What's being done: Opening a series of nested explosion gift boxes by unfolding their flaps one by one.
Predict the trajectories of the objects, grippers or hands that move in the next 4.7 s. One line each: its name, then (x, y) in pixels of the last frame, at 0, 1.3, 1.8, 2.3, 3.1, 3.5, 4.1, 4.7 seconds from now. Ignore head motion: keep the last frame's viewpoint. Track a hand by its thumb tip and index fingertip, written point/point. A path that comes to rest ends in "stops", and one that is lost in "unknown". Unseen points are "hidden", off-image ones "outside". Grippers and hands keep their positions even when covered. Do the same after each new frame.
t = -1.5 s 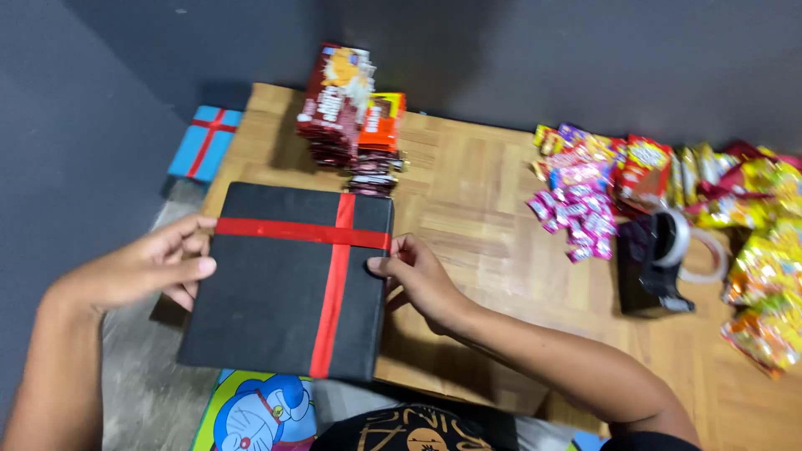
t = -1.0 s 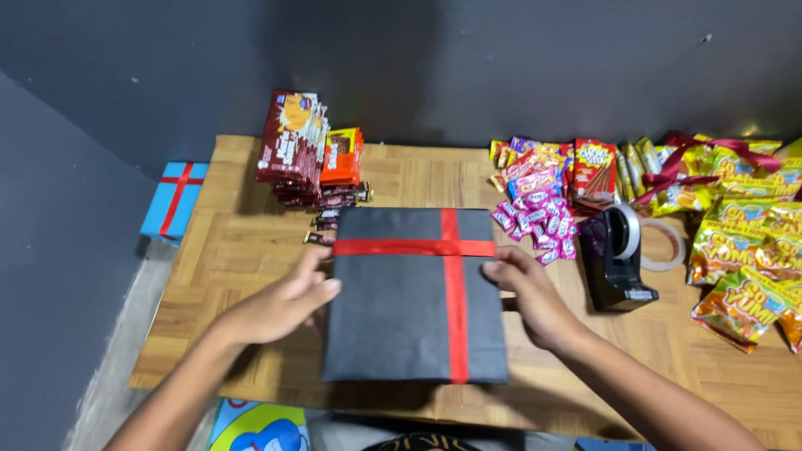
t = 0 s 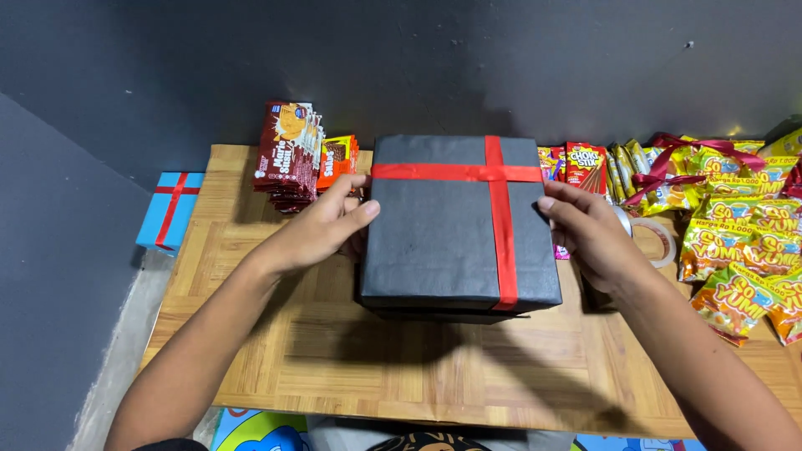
large black lid with red ribbon: (460, 222) (212, 227) (196, 265) (207, 261) stops
black layered explosion box: (451, 314) (451, 314) (451, 314) (451, 314) (436, 308) (433, 342) (431, 351) (429, 365)
left hand: (369, 205)/(367, 185) (113, 235)/(116, 218) (130, 266)/(134, 260) (147, 256)/(139, 252) (304, 273)/(290, 236) (296, 307)/(284, 269) (349, 312)/(329, 275) (351, 328)/(328, 285)
right hand: (541, 203)/(538, 191) (518, 229)/(505, 211) (511, 240)/(500, 215) (510, 241)/(500, 219) (531, 244)/(547, 210) (531, 274)/(549, 249) (516, 304)/(538, 275) (505, 324)/(535, 289)

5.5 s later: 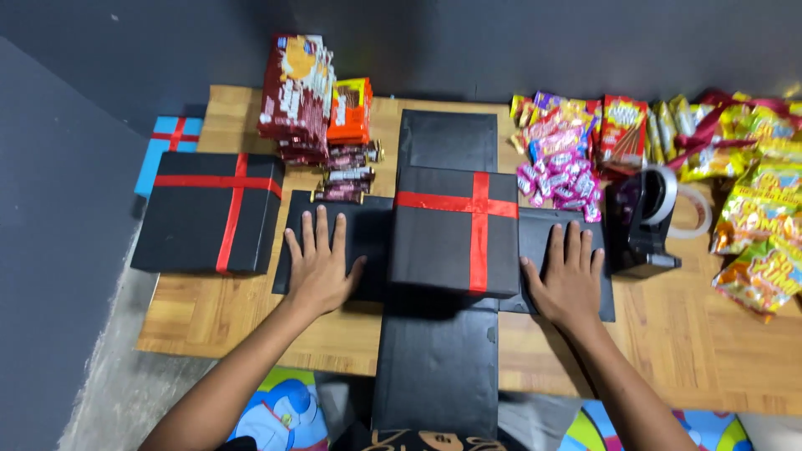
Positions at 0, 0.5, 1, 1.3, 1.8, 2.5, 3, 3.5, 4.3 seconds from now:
medium black lid with red ribbon: (456, 231) (456, 231) (460, 202) (463, 203) (473, 183) (255, 150) (176, 211) (183, 211) (176, 210)
black layered explosion box: (445, 298) (445, 277) (444, 265) stops
left hand: (364, 262)/(341, 219) (354, 234)/(344, 209) (398, 223)/(392, 188) (403, 218)/(397, 187) (403, 207)/(395, 162) (192, 184)/(189, 149) (117, 228)/(116, 210) (118, 220)/(115, 209) (409, 241)/(408, 204)
right hand: (524, 259)/(557, 229) (529, 237)/(551, 211) (518, 224)/(521, 188) (524, 221)/(524, 187) (542, 209)/(548, 162) (518, 211)/(511, 169) (519, 213)/(509, 176) (521, 216)/(510, 183) (497, 241)/(500, 199)

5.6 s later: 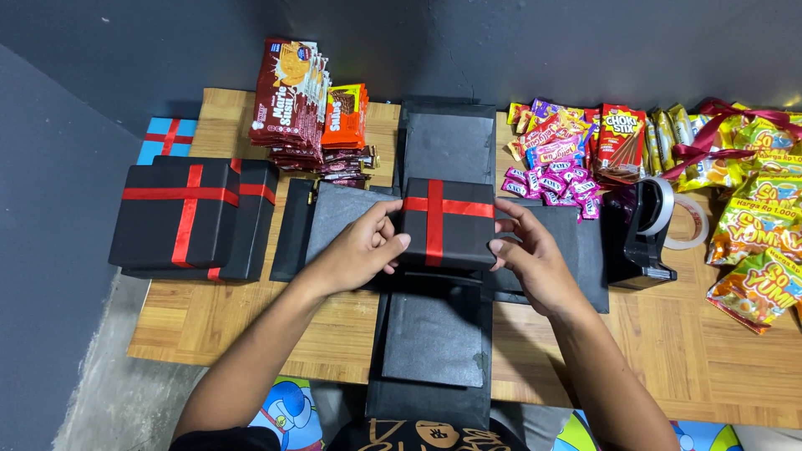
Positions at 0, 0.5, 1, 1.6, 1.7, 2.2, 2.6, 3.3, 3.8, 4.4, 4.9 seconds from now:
small black lid with red ribbon: (447, 223) (452, 207) (281, 171) (149, 206) (152, 205) (151, 216) stops
black layered explosion box: (441, 273) (441, 273) (441, 273) (431, 253) (431, 253) (433, 257) (437, 257) (438, 256) stops
left hand: (403, 242)/(403, 208) (401, 234)/(402, 186) (234, 207)/(230, 178) (94, 225)/(104, 213) (94, 226)/(105, 212) (294, 211)/(278, 188) (329, 176)/(315, 173) (363, 198)/(357, 171) (354, 183)/(361, 167) (433, 271)/(434, 176) (435, 285)/(428, 195)
right hand: (493, 247)/(498, 201) (505, 241)/(514, 185) (486, 251)/(485, 212) (492, 254)/(483, 224) (494, 253)/(486, 225) (480, 256)/(479, 224) (473, 248)/(477, 214) (470, 251)/(471, 223) (470, 250)/(469, 226) (444, 292)/(465, 188) (448, 289)/(463, 188)

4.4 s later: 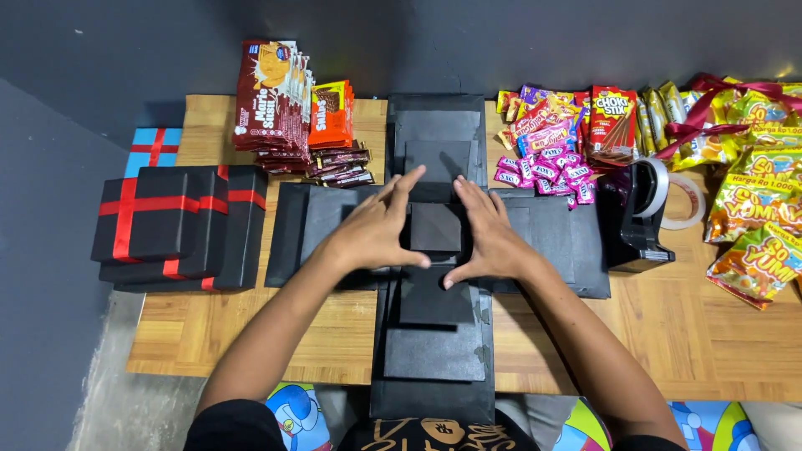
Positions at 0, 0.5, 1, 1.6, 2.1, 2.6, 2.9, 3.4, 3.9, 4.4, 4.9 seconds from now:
tiny plain black lid: (436, 228) (436, 228) (436, 228) (438, 226) (281, 198) (127, 213) (135, 213) stops
left hand: (426, 269)/(421, 172) (429, 282)/(417, 191) (418, 266)/(417, 197) (415, 256)/(415, 199) (264, 240)/(249, 164) (106, 251)/(90, 191) (257, 242)/(220, 173) (425, 281)/(415, 183) (429, 278)/(420, 186) stops
right hand: (439, 288)/(453, 182) (443, 286)/(453, 182) (452, 269)/(452, 201) (455, 270)/(459, 192) (461, 256)/(458, 190) (457, 248)/(454, 192) (460, 271)/(462, 186) (443, 277)/(456, 181) (584, 203)/(579, 193) (570, 188)/(573, 178) (552, 166)/(554, 147)

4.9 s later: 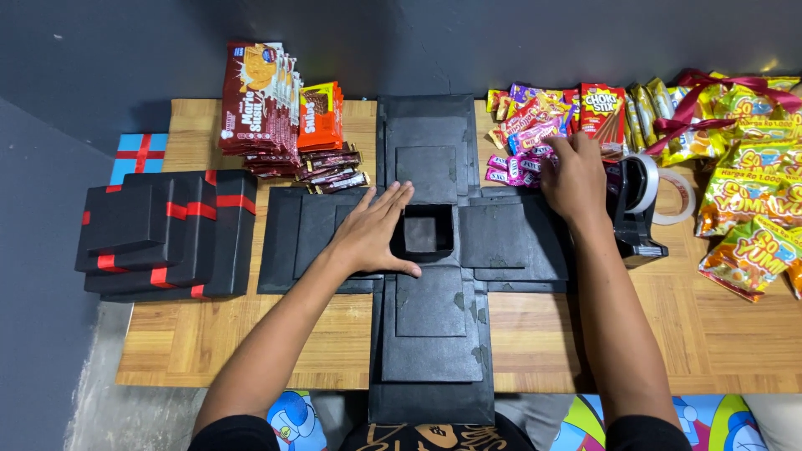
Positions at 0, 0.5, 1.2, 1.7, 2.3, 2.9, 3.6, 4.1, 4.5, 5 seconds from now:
pink Fox's candy: hidden (480, 168) (420, 230) (413, 209) (408, 221) stops
pink Fox's candy: hidden hidden hidden hidden hidden hidden hidden (493, 165) (491, 153) (442, 204)
left hand: (423, 279)/(413, 190) (421, 278)/(412, 191) (422, 279)/(413, 190) (424, 244)/(409, 201) (406, 221)/(406, 221) (413, 266)/(404, 205) (412, 267)/(403, 212) (413, 268)/(403, 212) (413, 267)/(403, 213) (412, 269)/(402, 198)
right hand: (545, 163)/(546, 144) (499, 163)/(490, 158) (428, 227)/(429, 223) (423, 203)/(419, 194) (420, 221)/(419, 217) (437, 223)/(429, 222) (455, 208)/(442, 198) (495, 180)/(495, 171) (492, 184)/(490, 171) (456, 211)/(448, 204)

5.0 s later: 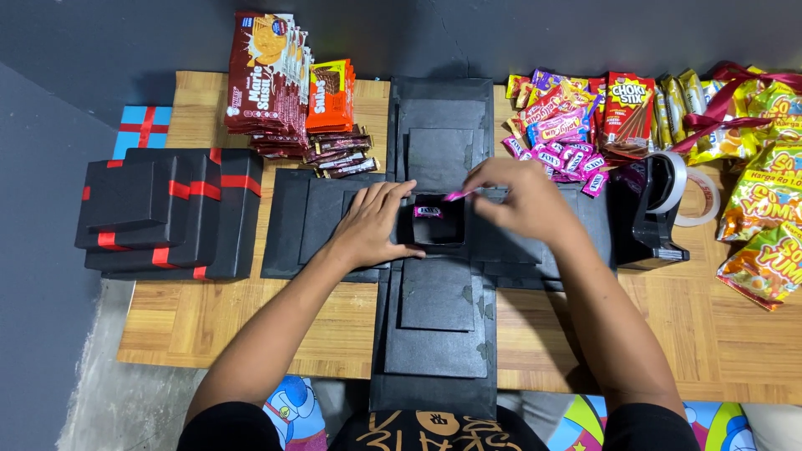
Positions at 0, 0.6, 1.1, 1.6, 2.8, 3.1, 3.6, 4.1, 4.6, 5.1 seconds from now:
pink Fox's candy: (457, 194) (423, 224) stops
pink Fox's candy: hidden hidden hidden hidden hidden (514, 152) (495, 171) (450, 220) stops
right hand: (471, 202)/(464, 194) (438, 227)/(434, 223) (451, 232)/(439, 231) (448, 229)/(441, 229) (521, 165)/(522, 154) (514, 177)/(514, 162) (504, 180)/(502, 167) (457, 212)/(453, 206) (462, 221)/(460, 217) (457, 229)/(458, 224)

